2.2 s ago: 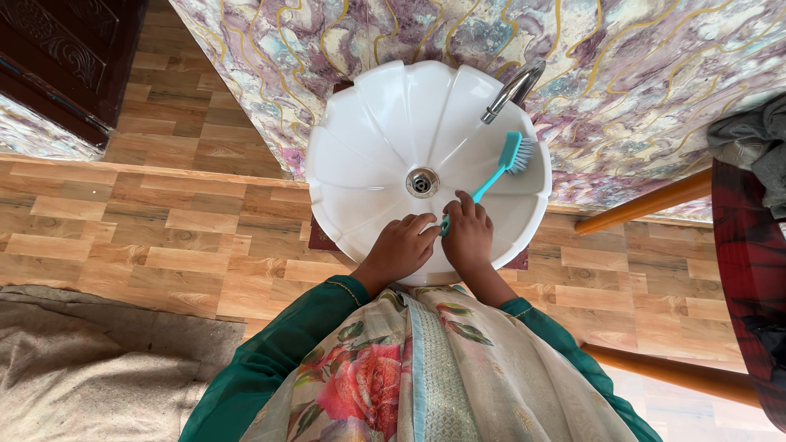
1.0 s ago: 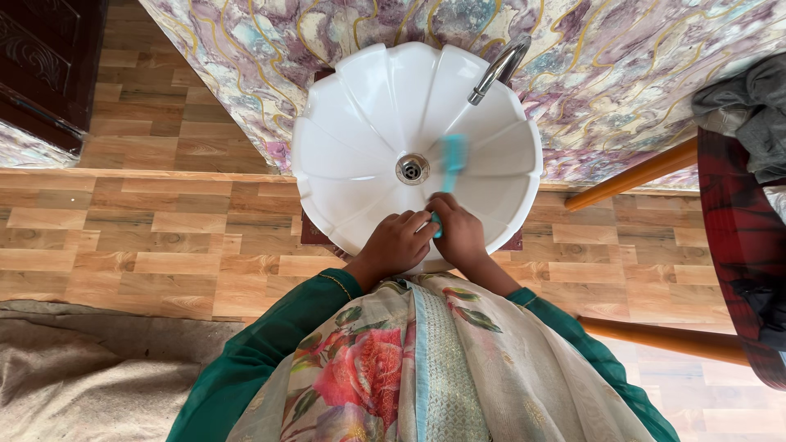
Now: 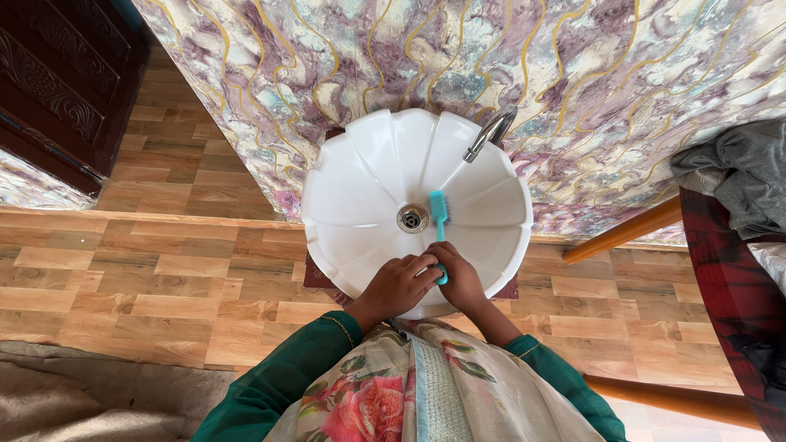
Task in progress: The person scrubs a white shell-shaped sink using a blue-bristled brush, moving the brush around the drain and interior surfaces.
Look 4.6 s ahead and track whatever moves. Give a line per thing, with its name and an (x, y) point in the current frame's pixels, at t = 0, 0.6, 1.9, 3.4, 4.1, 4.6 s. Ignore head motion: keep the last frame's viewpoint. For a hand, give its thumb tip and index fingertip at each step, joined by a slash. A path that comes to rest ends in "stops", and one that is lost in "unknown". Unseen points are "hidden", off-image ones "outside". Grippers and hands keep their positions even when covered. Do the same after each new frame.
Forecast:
teal scrub brush: (441, 233) (438, 242) (440, 245) (426, 219) (432, 235) (464, 206)
left hand: (432, 285)/(437, 272) (440, 290)/(434, 278) (437, 269)/(427, 264) (438, 283)/(442, 263) (446, 287)/(449, 269) (438, 284)/(442, 258)
right hand: (432, 271)/(428, 256) (480, 318)/(476, 296) (467, 393)/(434, 358) (431, 249)/(428, 230) (435, 254)/(432, 236) (441, 242)/(440, 237)

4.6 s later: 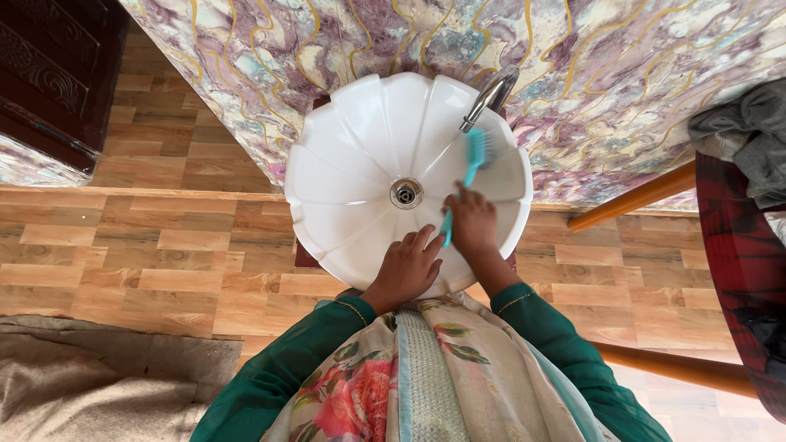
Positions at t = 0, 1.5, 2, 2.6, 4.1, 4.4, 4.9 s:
teal scrub brush: (467, 182) (382, 245) (406, 224) (386, 243) (415, 237) (415, 234) (423, 228)
left hand: (438, 263)/(442, 237) (442, 281)/(442, 272) (440, 280)/(435, 269) (440, 282)/(441, 270) (445, 284)/(447, 275) (445, 285)/(443, 272) (442, 277)/(440, 269)
right hand: (442, 220)/(441, 214) (407, 265)/(390, 242) (412, 255)/(402, 228) (403, 269)/(386, 249) (426, 267)/(423, 233) stops

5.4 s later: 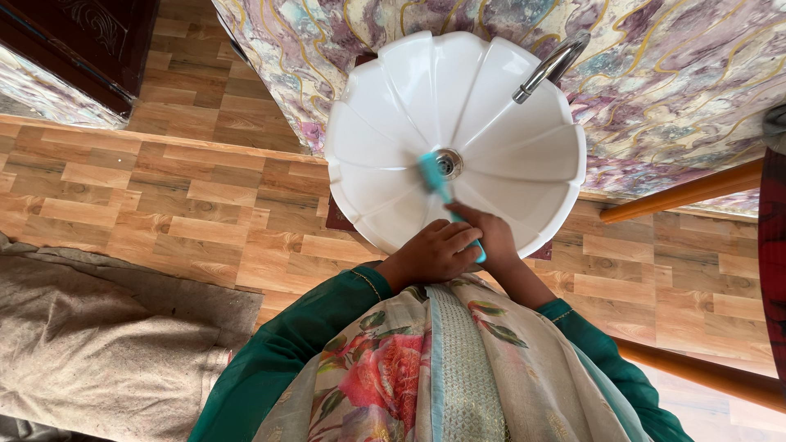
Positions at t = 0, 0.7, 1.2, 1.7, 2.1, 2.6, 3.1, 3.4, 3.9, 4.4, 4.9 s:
right hand: (449, 251)/(442, 213) (458, 234)/(456, 204) (452, 242)/(449, 208) (452, 246)/(437, 219) (454, 239)/(449, 211) (451, 243)/(441, 213) (455, 239)/(455, 206) (456, 238)/(454, 207) (452, 246)/(444, 214) (451, 252)/(442, 218) (455, 242)/(452, 212)

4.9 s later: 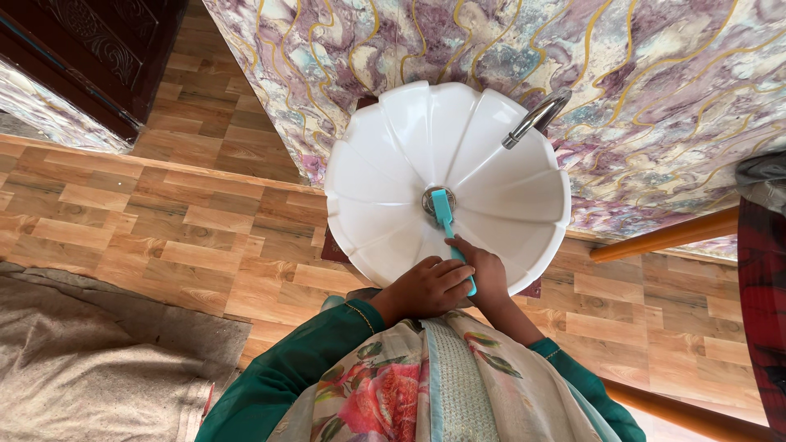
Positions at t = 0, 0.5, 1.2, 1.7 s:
teal scrub brush: (451, 238) (429, 249) (455, 235) (435, 242)
right hand: (448, 272)/(445, 242) (442, 282)/(432, 251) (449, 270)/(448, 239) (442, 280)/(430, 250)

